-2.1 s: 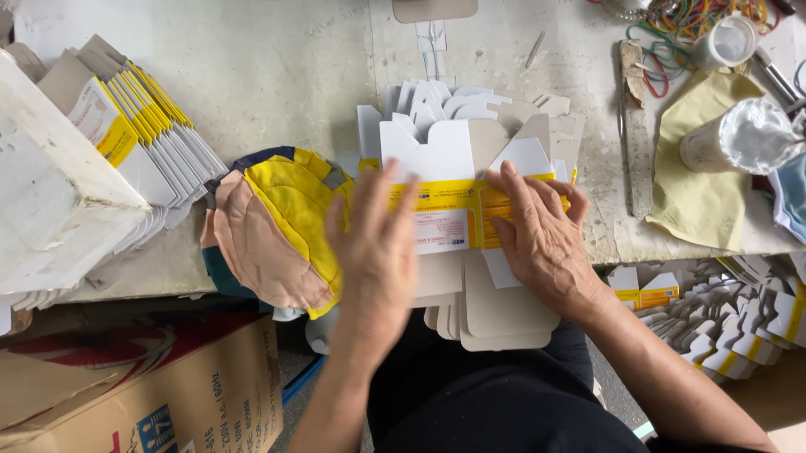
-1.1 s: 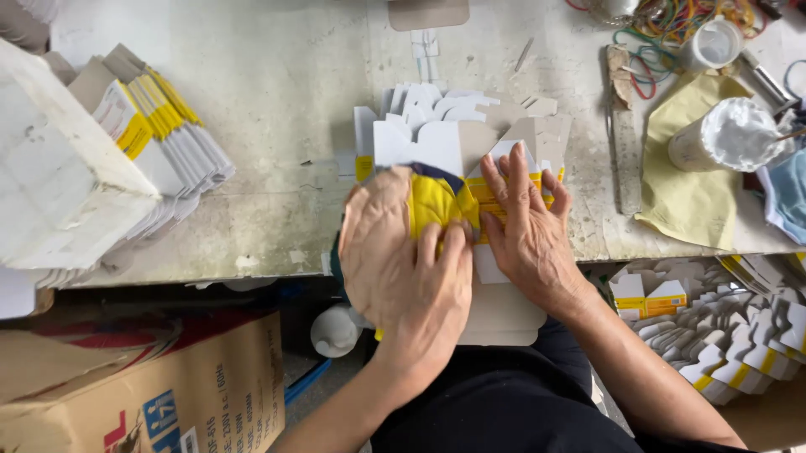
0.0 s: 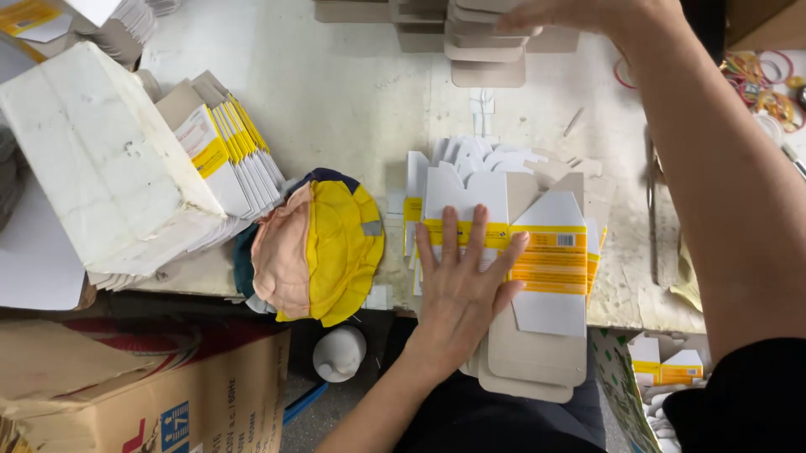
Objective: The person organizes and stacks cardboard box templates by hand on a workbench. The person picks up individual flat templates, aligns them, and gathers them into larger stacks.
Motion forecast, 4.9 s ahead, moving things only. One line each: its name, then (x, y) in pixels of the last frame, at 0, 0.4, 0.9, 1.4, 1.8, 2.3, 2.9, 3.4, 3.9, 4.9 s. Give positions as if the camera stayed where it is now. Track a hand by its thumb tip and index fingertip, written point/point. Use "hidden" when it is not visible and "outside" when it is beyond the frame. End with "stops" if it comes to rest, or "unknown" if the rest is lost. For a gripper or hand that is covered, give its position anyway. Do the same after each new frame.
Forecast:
yellow and white box template: hidden hidden (483, 261) (491, 252) (514, 259) (518, 262) (531, 260) stops
left hand: (518, 284)/(522, 235) (514, 280)/(516, 232) (492, 291)/(487, 260) (436, 286)/(433, 275) (460, 275)/(469, 222) (478, 287)/(475, 231) (487, 287)/(496, 235) (491, 286)/(494, 235) (485, 287)/(488, 236) (482, 288)/(485, 236)
right hand: (503, 23)/(530, 6) (542, 52)/(553, 32) (590, 343)/(569, 261) (504, 279)/(527, 218) (532, 271)/(585, 206) (500, 289)/(553, 209) (788, 261)/(768, 237) outside (535, 263)/(519, 236) (538, 276)/(517, 262)

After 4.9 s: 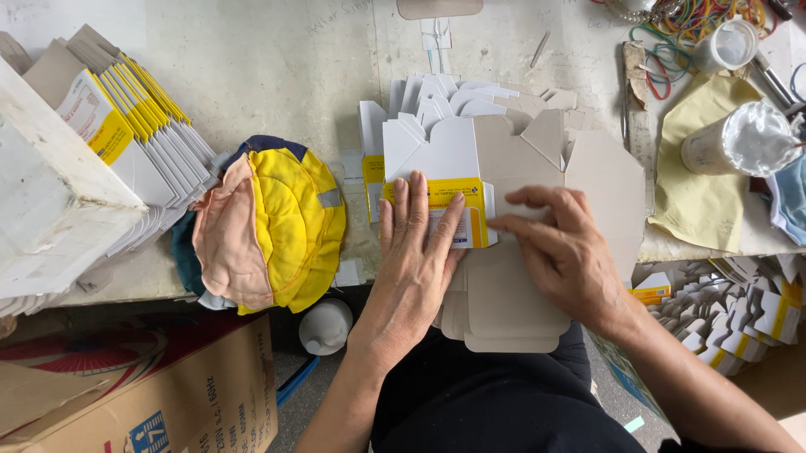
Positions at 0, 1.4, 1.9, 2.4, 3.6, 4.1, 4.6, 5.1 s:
yellow and white box template: (506, 216) (478, 218) (472, 220) (472, 220) hidden hidden hidden hidden
left hand: (459, 253)/(458, 195) (470, 252)/(483, 208) (474, 253)/(482, 211) (463, 247)/(479, 209) (432, 231)/(435, 175) (457, 233)/(448, 186) stops
right hand: (519, 234)/(494, 221) (508, 200)/(518, 118) unknown

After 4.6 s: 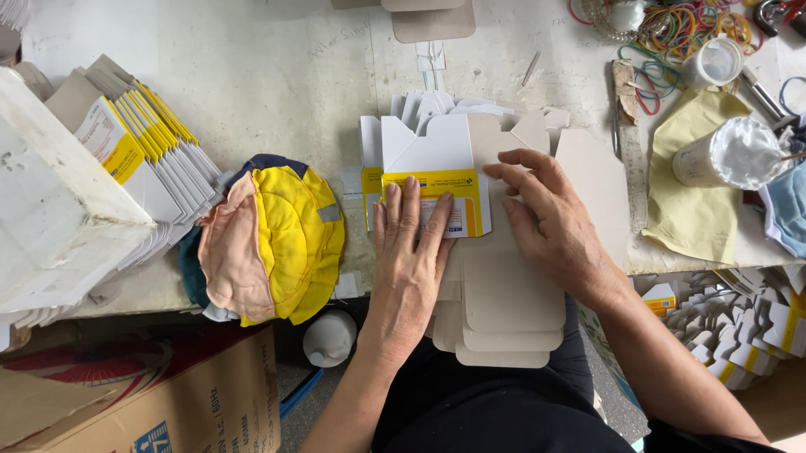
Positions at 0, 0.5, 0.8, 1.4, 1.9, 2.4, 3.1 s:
yellow and peach cloth pad: (267, 240) (267, 240) (267, 240) (267, 240) (267, 240) (267, 240) (412, 199)
yellow and white box template: (497, 214) (497, 214) (497, 214) (497, 214) (479, 215) stops
left hand: (453, 240)/(447, 196) (452, 241)/(447, 195) (453, 240)/(447, 195) (452, 243)/(446, 197) (457, 242)/(450, 196) (448, 243)/(439, 194) (456, 209)/(475, 161)
right hand: (510, 204)/(497, 162) (518, 225)/(487, 197) (518, 212)/(486, 185) (660, 221)/(687, 172) (509, 222)/(560, 139) (504, 220)/(508, 160) (505, 221)/(515, 158)

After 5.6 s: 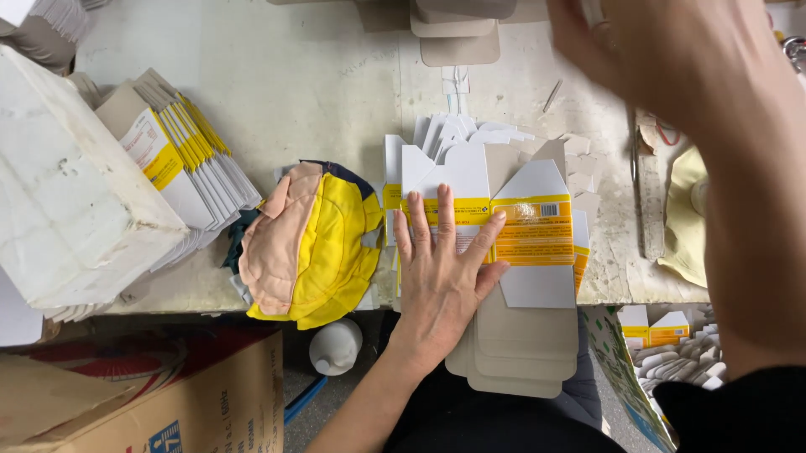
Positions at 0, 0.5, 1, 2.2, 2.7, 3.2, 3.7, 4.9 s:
yellow and white box template: hidden (472, 251) (483, 249) (507, 248) (507, 248) (507, 248) (507, 248) (485, 247)
left hand: (504, 266)/(499, 215) (484, 269)/(461, 215) (409, 282)/(400, 247) (464, 271)/(454, 224) (459, 272)/(452, 222) (460, 269)/(452, 222) (463, 268)/(452, 223) (465, 275)/(465, 236)

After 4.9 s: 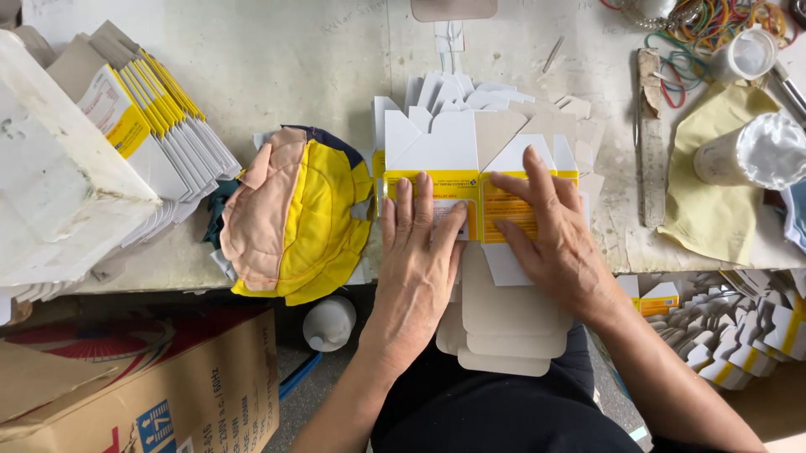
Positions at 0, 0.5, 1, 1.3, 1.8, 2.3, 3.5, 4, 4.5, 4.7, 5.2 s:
yellow and peach cloth pad: (295, 214) (284, 213) (407, 208) (322, 239) (292, 196) stops
left hand: (460, 245)/(461, 203) (327, 214)/(313, 165) (461, 237)/(471, 185) (361, 264)/(374, 223) (476, 238)/(464, 171) (479, 242)/(467, 174) (491, 246)/(497, 203) (484, 248)/(503, 204) (477, 253)/(495, 209) (477, 256)/(494, 209) (475, 254)/(490, 216)
right hand: (502, 226)/(534, 145) (501, 224)/(532, 153) (504, 224)/(514, 157) (502, 219)/(530, 154) (519, 225)/(540, 160) (516, 221)/(517, 169) unknown

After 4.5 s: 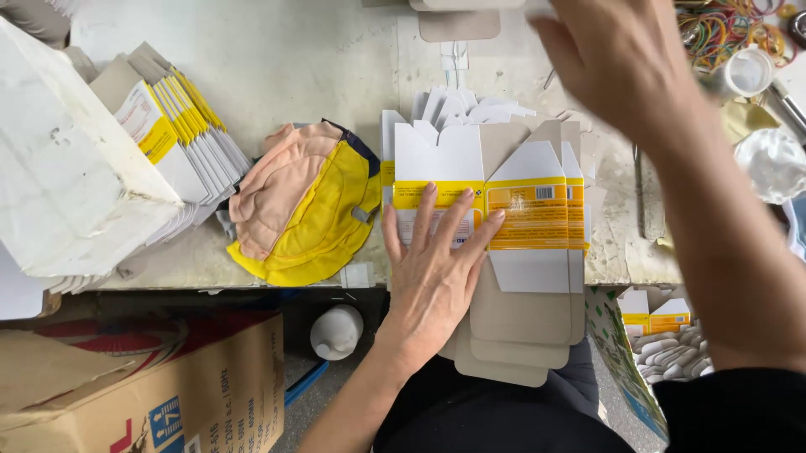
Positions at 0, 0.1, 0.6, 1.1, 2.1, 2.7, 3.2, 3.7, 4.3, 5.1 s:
yellow and white box template: hidden hidden hidden hidden hidden hidden (474, 72) (472, 220) (514, 231) (527, 231)
left hand: (483, 260)/(499, 218) (482, 263)/(498, 218) (480, 261)/(495, 224) (479, 263)/(495, 227) (494, 264)/(495, 221) (490, 261)/(493, 218) (495, 262)/(496, 218) (468, 274)/(465, 270) (457, 245)/(455, 197) (470, 256)/(478, 205)
right hand: (552, 51)/(547, 15) (566, 149)/(575, 70) (522, 232)/(534, 172) (518, 234)/(529, 175) unknown

